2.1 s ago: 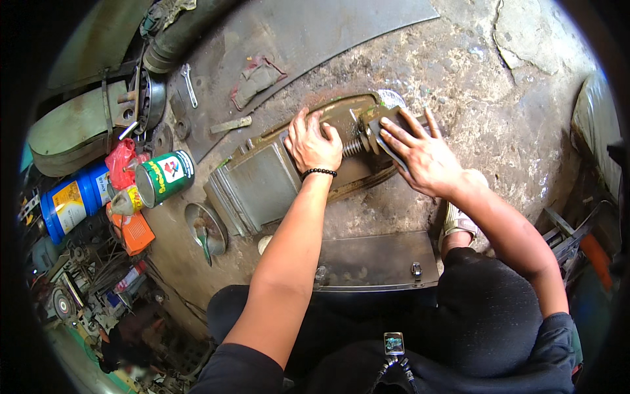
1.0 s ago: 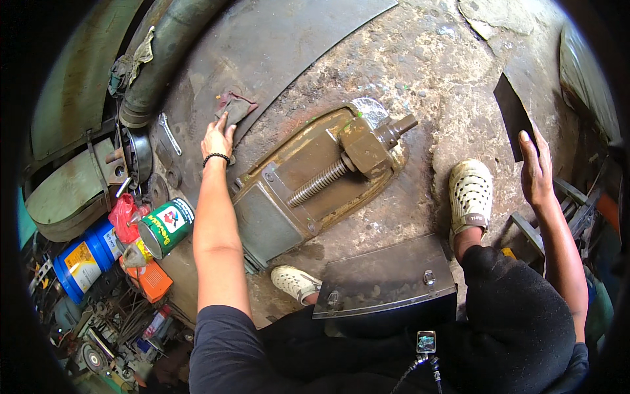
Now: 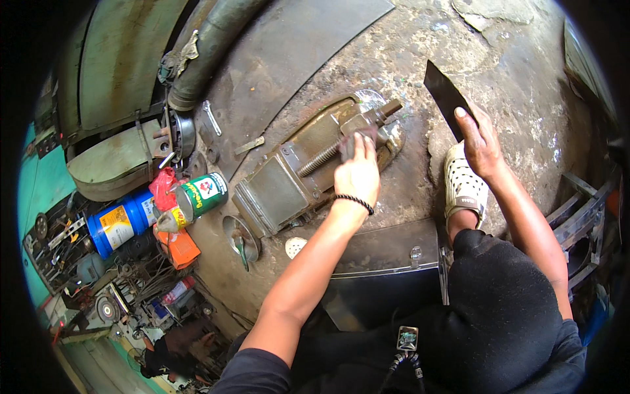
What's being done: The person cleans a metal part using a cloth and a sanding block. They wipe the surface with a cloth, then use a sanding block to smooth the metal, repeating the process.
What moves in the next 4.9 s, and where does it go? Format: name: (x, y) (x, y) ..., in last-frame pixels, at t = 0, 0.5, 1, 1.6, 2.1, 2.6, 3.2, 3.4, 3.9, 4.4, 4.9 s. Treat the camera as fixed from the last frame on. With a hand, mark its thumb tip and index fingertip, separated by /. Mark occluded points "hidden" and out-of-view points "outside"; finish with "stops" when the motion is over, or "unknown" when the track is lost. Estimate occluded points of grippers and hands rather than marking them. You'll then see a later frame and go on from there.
red and gray cloth rag: (358, 139) (334, 123) (337, 190) (356, 122) (368, 139) (351, 120) (344, 157) (338, 128) (307, 172) (304, 134) (307, 132)
dark sandpaper sheet: (446, 97) (443, 98) (446, 101) (454, 103) (447, 104) (440, 108) (440, 114) (431, 108) (384, 117) (372, 121) (389, 123)
left hand: (368, 169)/(361, 139) (339, 150)/(324, 120) (339, 193)/(329, 161) (352, 128)/(341, 106) (371, 160)/(365, 138) (358, 129)/(346, 116) (348, 172)/(348, 159) (348, 144)/(342, 129) (306, 174)/(304, 159) (324, 137)/(312, 122) (330, 133)/(319, 122)
right hand: (455, 111)/(452, 93) (457, 113)/(451, 94) (458, 114)/(449, 94) (467, 114)/(460, 97) (457, 114)/(452, 101) (452, 119)/(447, 104) (446, 123)/(441, 105) (441, 129)/(432, 100) (412, 132)/(381, 111) (386, 146)/(369, 124) (396, 142)/(377, 120)

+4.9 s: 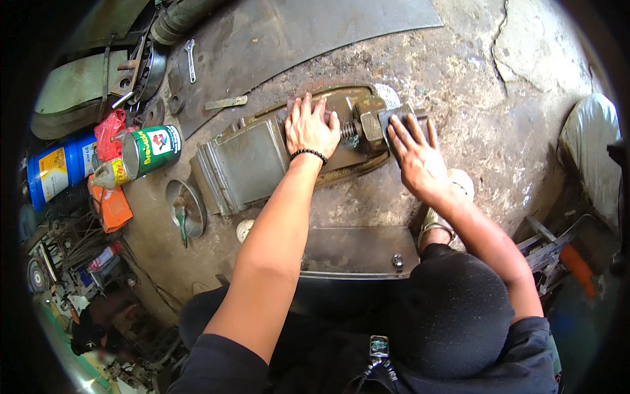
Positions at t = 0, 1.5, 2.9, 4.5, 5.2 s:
dark sandpaper sheet: (402, 128) (396, 120) (395, 113) (397, 126) (391, 127)

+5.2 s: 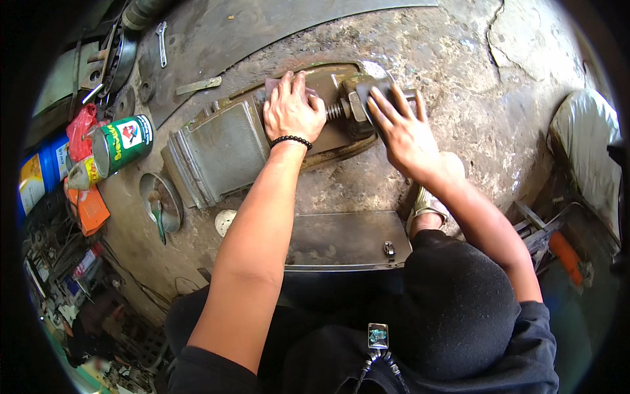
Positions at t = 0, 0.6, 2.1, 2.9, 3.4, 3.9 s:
dark sandpaper sheet: (381, 103) (389, 115) (374, 92) (363, 103) (379, 110) (383, 107)
right hand: (395, 131)/(374, 101) (395, 137)/(375, 107) (390, 129)/(371, 97) (379, 134)/(353, 104) (390, 136)/(369, 106) (392, 130)/(371, 98)

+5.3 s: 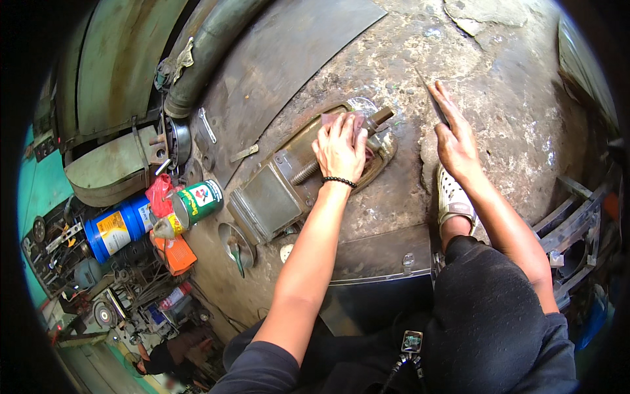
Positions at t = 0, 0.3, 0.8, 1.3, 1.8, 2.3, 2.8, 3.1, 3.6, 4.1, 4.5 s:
red and gray cloth rag: (343, 123) (345, 128) (338, 127) (363, 168) (345, 125) (345, 134) (347, 133) (348, 133) (353, 139) (349, 146) (348, 131)
dark sandpaper sheet: (431, 97) (432, 100) (425, 106) (421, 108) (413, 111) (415, 111) (414, 112) (416, 112) (410, 112) (416, 112) (410, 111)
left hand: (362, 131)/(347, 118) (368, 149)/(357, 126) (356, 144)/(340, 123) (353, 192)/(363, 169) (363, 147)/(353, 120) (362, 153)/(351, 128) (368, 154)/(353, 129) (369, 154)/(353, 129) (371, 153)/(355, 129) (365, 157)/(346, 134) (372, 149)/(353, 125)
right hand: (441, 128)/(431, 89) (441, 131)/(431, 92) (436, 136)/(424, 96) (431, 136)/(419, 99) (423, 137)/(410, 102) stops

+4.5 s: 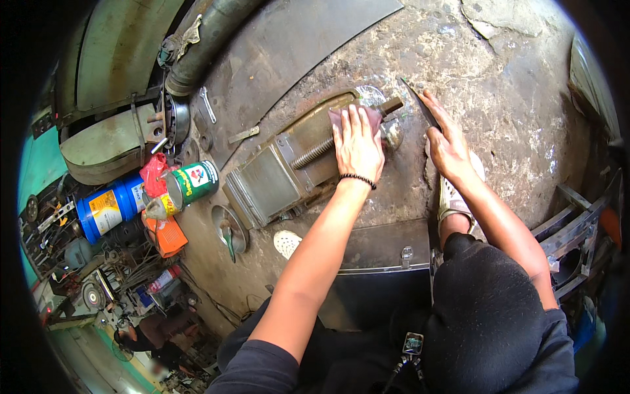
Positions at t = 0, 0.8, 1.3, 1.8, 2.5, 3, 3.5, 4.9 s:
red and gray cloth rag: (354, 118) (358, 198) (332, 167) (338, 160) hidden hidden hidden hidden
dark sandpaper sheet: (420, 103) (427, 105) (387, 117) (352, 125) (356, 124) (352, 122) (365, 137) (363, 134)
left hand: (377, 138)/(360, 112) (342, 173)/(334, 153) (320, 146)/(311, 136) (319, 130)/(318, 136) stops
right hand: (430, 131)/(421, 97) (439, 135)/(427, 99) (413, 140)/(386, 111) (370, 154)/(354, 130) (370, 152)/(360, 127) (371, 152)/(356, 126) (374, 155)/(358, 129) (370, 158)/(359, 130)

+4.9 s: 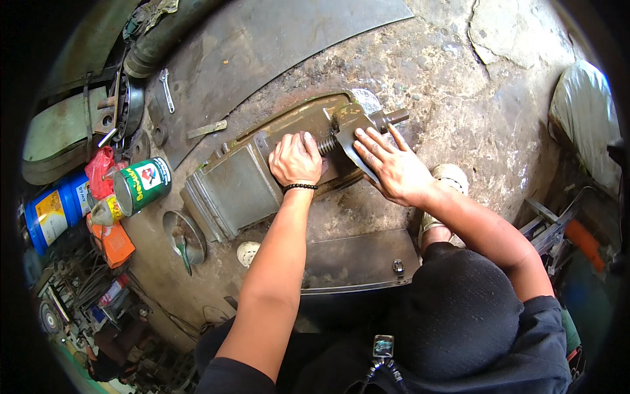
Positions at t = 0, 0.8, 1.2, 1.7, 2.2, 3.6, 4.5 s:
red and gray cloth rag: hidden hidden hidden hidden (314, 161) (369, 160) (315, 150)
dark sandpaper sheet: (358, 142) (345, 143) (353, 144) (355, 145) (377, 167) hidden (443, 128)
left hand: (308, 133)/(303, 140) (306, 134)/(302, 139) (308, 134)/(303, 141) (309, 135)/(305, 142) (301, 132)/(303, 138) (370, 182)/(362, 158) (325, 169)/(320, 143)
right hand: (364, 169)/(354, 137) (361, 171)/(346, 143) (359, 169)/(348, 141) (367, 167)/(354, 138) (394, 193)/(380, 164) unknown

